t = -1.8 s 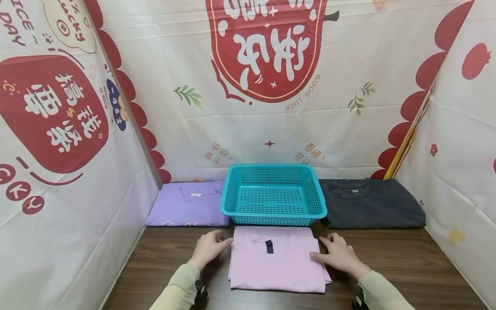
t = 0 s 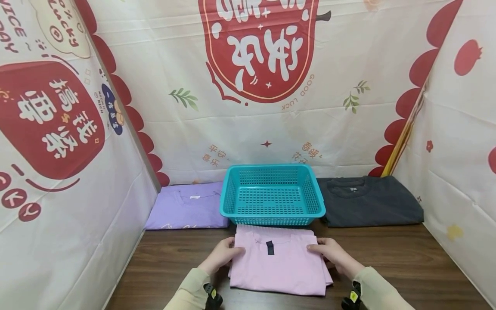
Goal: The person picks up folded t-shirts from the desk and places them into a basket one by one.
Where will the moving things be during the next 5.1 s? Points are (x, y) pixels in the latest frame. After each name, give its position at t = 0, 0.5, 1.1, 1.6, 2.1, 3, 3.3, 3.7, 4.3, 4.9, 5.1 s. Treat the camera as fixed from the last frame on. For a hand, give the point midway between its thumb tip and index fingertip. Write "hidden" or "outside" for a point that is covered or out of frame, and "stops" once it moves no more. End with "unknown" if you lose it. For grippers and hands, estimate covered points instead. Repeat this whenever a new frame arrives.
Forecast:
pink folded t-shirt: (277, 260) (277, 260) (277, 262) (277, 261) (276, 255) (275, 225) (276, 217) (275, 208) (273, 193) (272, 184) (272, 185)
left hand: (250, 248) (249, 247) (247, 246) (244, 244) (240, 238) (241, 213) (241, 206) (242, 198) (242, 184) (244, 175) (245, 175)
right hand: (318, 245) (318, 247) (319, 248) (319, 246) (321, 237) (320, 208) (320, 201) (319, 193) (314, 180) (311, 172) (310, 173)

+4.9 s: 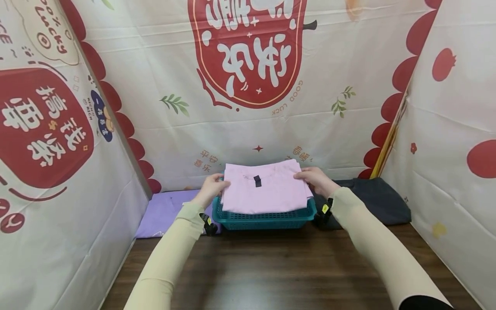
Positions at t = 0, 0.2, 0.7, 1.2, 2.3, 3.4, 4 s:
pink folded t-shirt: (264, 188) (264, 188) (265, 195) (264, 197) (264, 201) stops
left hand: (236, 179) (237, 179) (242, 183) (242, 186) (247, 191) (247, 198) (246, 199)
right hand: (302, 175) (301, 176) (298, 182) (296, 186) (294, 191) (296, 195) (296, 196)

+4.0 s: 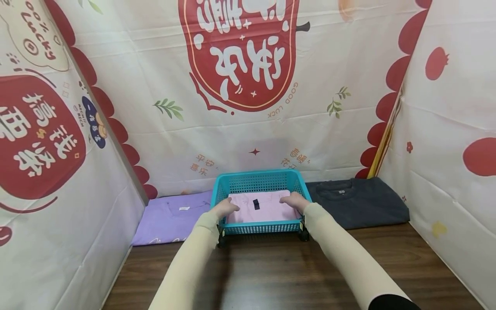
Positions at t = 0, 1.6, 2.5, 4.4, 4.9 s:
purple folded t-shirt: (175, 219) (171, 219) (174, 238) (171, 276) (175, 280)
right hand: (294, 198) (219, 243) (216, 268) (225, 273) (234, 278)

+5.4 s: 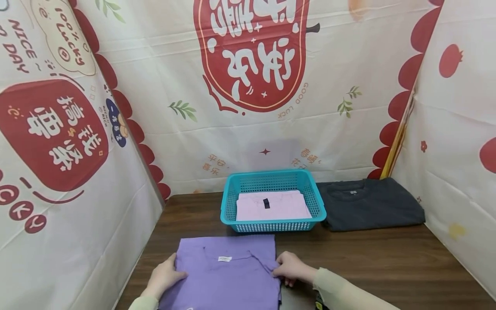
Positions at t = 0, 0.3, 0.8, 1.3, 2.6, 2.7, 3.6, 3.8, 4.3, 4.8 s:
purple folded t-shirt: (225, 275) (252, 274) (279, 274) (279, 274) (280, 274) (280, 274) (283, 273) (282, 273) (282, 265) (281, 247)
left hand: (189, 264) (214, 265) (241, 264) (234, 264) (240, 258) (240, 259) (238, 256) (236, 255) (232, 247) (233, 229)
right hand: (285, 275) (313, 273) (342, 275) (342, 271) (329, 264) (330, 265) (336, 263) (335, 262) (339, 253) (338, 232)

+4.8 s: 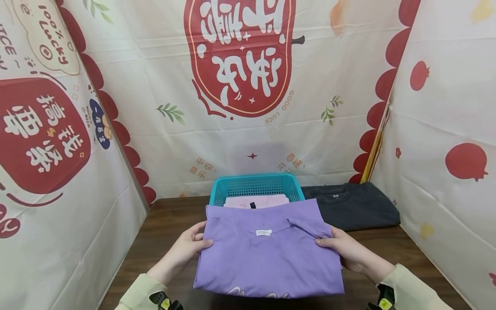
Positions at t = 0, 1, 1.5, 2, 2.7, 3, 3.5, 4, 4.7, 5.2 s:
purple folded t-shirt: (267, 249) (260, 204) (258, 197) (258, 197) (258, 203) (257, 205) stops
left hand: (220, 232) (222, 191) (225, 183) (228, 183) (232, 190) (232, 193) (232, 195) (229, 195) (252, 195) (252, 201)
right hand: (321, 233) (305, 189) (301, 182) (298, 179) (294, 188) (294, 191) (293, 193) (297, 191) (295, 190) (286, 193)

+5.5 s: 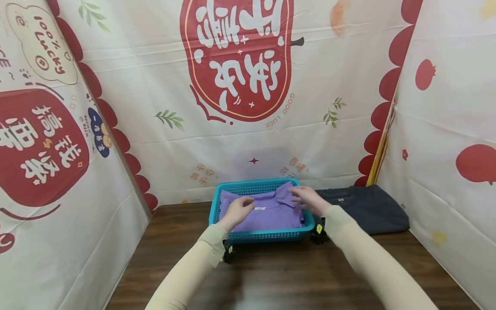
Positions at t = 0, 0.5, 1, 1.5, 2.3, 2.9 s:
dark gray folded t-shirt: (363, 209) (363, 209) (363, 209) (365, 211) (363, 210) (367, 225)
left hand: (265, 203) (339, 238) (339, 242) (339, 240) (338, 245) (338, 258)
right hand: (300, 190) (379, 204) (413, 221) (412, 222) (412, 223) (424, 237)

